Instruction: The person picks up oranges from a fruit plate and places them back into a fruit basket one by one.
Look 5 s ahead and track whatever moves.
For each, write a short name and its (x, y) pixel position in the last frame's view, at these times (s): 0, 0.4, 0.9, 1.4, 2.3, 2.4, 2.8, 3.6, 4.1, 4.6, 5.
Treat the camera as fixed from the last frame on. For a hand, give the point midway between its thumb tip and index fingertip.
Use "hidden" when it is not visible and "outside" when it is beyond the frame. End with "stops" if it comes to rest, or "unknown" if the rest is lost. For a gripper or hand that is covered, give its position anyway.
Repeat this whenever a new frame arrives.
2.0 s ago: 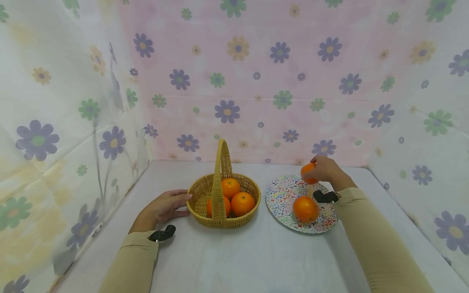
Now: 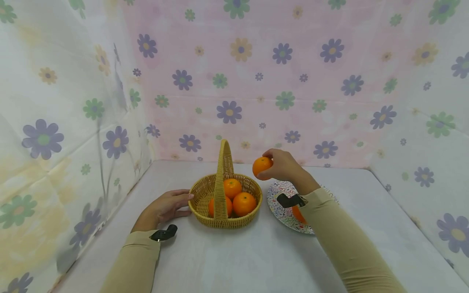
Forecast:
orange: (262, 168) (248, 169) (233, 173) (222, 176) (208, 187) (208, 188) (207, 190) stops
right hand: (256, 167) (241, 169) (226, 173) (217, 175) (203, 184) (203, 185) (202, 187) (202, 190) (204, 189) (217, 191) (232, 191)

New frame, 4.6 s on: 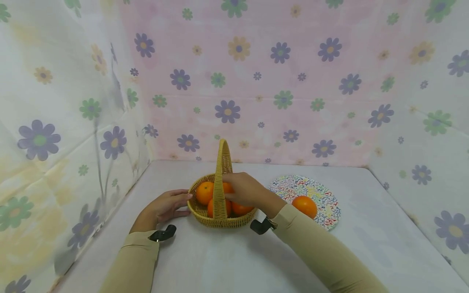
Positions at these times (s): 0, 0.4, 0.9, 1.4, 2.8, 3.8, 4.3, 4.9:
orange: (304, 208) (304, 208) (304, 208) (304, 208) (301, 204) (291, 200) (291, 199) (289, 194)
right hand: (216, 191) (231, 191) (258, 192) (281, 191) (291, 202) (283, 200) (281, 200) (279, 194)

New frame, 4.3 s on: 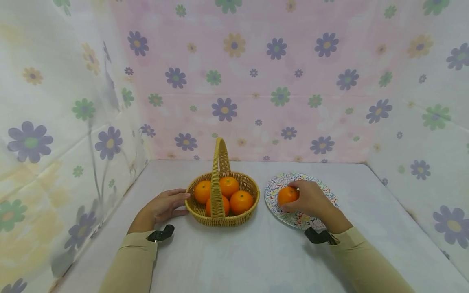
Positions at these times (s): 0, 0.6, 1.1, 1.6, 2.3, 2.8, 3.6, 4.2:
orange: (288, 197) (286, 192) (280, 185) (268, 181) (256, 178) (249, 177) (244, 179) (244, 180)
right hand: (279, 198) (277, 192) (272, 185) (259, 180) (248, 177) (241, 177) (237, 179) (237, 176)

